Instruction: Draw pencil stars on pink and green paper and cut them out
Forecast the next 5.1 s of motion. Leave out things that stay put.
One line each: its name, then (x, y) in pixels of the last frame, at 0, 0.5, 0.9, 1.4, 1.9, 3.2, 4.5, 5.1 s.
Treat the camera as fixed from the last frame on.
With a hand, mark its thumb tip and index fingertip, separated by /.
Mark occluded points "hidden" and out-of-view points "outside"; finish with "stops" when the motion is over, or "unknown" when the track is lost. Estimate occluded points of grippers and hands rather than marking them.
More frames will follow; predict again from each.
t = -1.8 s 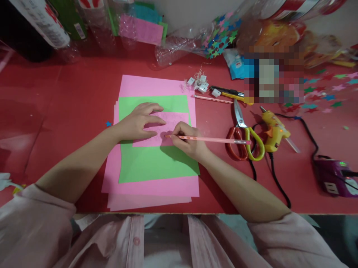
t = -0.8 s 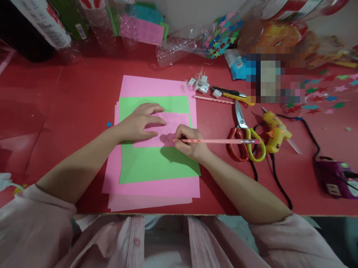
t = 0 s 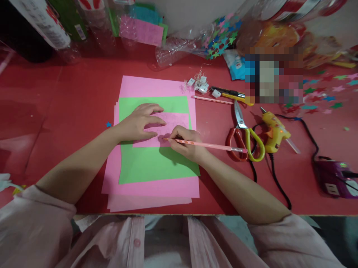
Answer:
pink pencil with eraser: (206, 145) (209, 147) (214, 146) (213, 149) (210, 148) (211, 141) (209, 143) (213, 144)
right hand: (168, 139)/(174, 142) (172, 139)/(177, 141) (176, 138)/(180, 140) (172, 142)/(178, 144) (171, 144)/(176, 146) (173, 139)/(176, 142) (173, 136)/(178, 140) (176, 140)/(180, 142)

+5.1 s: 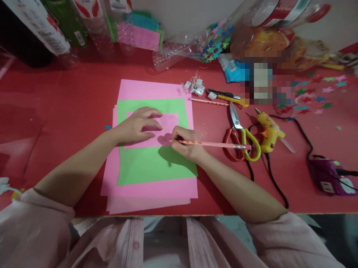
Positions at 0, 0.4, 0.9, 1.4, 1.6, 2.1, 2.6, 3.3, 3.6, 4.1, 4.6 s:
pink pencil with eraser: (210, 144) (211, 144) (205, 148) (206, 150) (207, 149) (211, 148) (207, 152) (218, 138) (212, 145) (208, 138) (207, 139)
small pink paper with pencil stars: (153, 132) (153, 132) (153, 132) (153, 132) (153, 132) (153, 132) (153, 132) (153, 132) (147, 127) stops
left hand: (155, 134)/(161, 130) (155, 133)/(161, 131) (154, 133)/(161, 131) (154, 133)/(161, 130) (155, 134)/(161, 130) (155, 133)/(160, 130) (155, 133)/(161, 130) (154, 133)/(163, 130) (150, 128)/(159, 128) (152, 132)/(162, 133) (153, 132)/(162, 133)
right hand: (173, 141)/(177, 143) (174, 142)/(177, 143) (168, 141)/(172, 143) (170, 141)/(173, 143) (171, 141)/(175, 143) (174, 140)/(178, 142) (172, 144)/(174, 145) (178, 127)/(180, 134) (173, 136)/(176, 136) (172, 137)/(175, 139) (172, 134)/(177, 138)

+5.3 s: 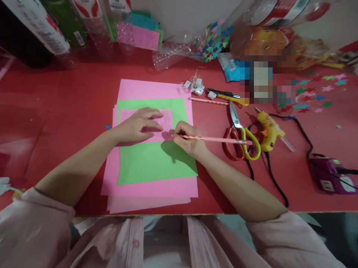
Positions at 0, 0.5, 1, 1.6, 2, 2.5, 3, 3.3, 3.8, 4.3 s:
pink pencil with eraser: (211, 139) (214, 139) (206, 141) (205, 143) (209, 144) (211, 144) (207, 146) (207, 145) (202, 139) hidden
right hand: (174, 135)/(180, 137) (176, 136)/(181, 138) (170, 135)/(175, 139) (169, 135)/(175, 138) (175, 135)/(178, 137) (175, 135)/(179, 138) (171, 139)/(175, 142) (171, 137)/(176, 140) (183, 120)/(178, 119) unknown

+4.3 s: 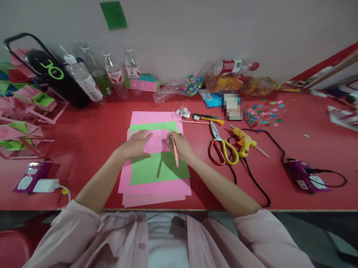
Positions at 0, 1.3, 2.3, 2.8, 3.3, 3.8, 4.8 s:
pink pencil with eraser: hidden (185, 151) (193, 154) (197, 155) (191, 141) (178, 139) (179, 142)
small pink paper with pencil stars: (151, 141) (148, 131) (129, 120) (149, 131) (149, 137) stops
green paper sheet: (158, 156) (159, 154) (169, 157) (175, 159) (175, 166) (180, 169) (180, 169)
left hand: (148, 154)/(151, 133) (135, 135)/(135, 130) (120, 130)/(120, 125) (138, 141)/(138, 138) (169, 169)/(168, 150) (169, 173)/(161, 153) (170, 179)/(161, 153)

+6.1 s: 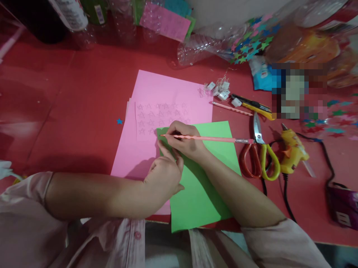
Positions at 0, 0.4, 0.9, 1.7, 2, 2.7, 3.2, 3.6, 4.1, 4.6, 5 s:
pink pencil with eraser: (207, 138) (207, 139) (208, 139) (213, 139) (207, 140) (203, 144) (207, 146) (209, 147) (207, 148) (209, 145) (217, 124)
right hand: (167, 136)/(171, 139) (167, 131)/(171, 135) (168, 132)/(172, 136) (170, 136)/(175, 139) (166, 134)/(170, 138) (163, 133)/(167, 138) (167, 133)/(172, 138) (168, 133)/(173, 138) (165, 138)/(170, 141) (166, 136)/(171, 139) (173, 124)/(178, 125)

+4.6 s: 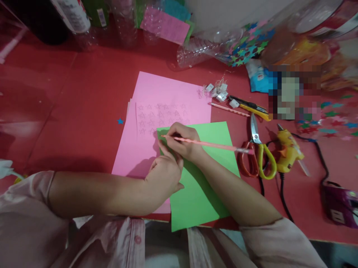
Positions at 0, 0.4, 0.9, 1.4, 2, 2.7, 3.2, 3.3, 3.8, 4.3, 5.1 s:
pink pencil with eraser: (208, 144) (216, 124) (213, 128) (213, 133) (209, 136) (207, 137) (209, 138) (210, 138) (214, 137) (205, 139) (207, 143)
left hand: (181, 183)/(173, 152) (182, 181)/(179, 146) (182, 182)/(175, 145) (180, 180)/(177, 144) (180, 180)/(175, 145) (180, 180)/(178, 144) (180, 179)/(177, 144) (180, 180)/(176, 144) stops
right hand: (167, 135)/(171, 139) (173, 124)/(178, 125) (176, 117)/(180, 118) (174, 129)/(176, 129) (171, 132)/(175, 135) (171, 129)/(174, 132) (173, 130)/(176, 132) (173, 130)/(177, 133) (174, 132)/(178, 135) (169, 131)/(172, 134) (172, 132)/(175, 135)

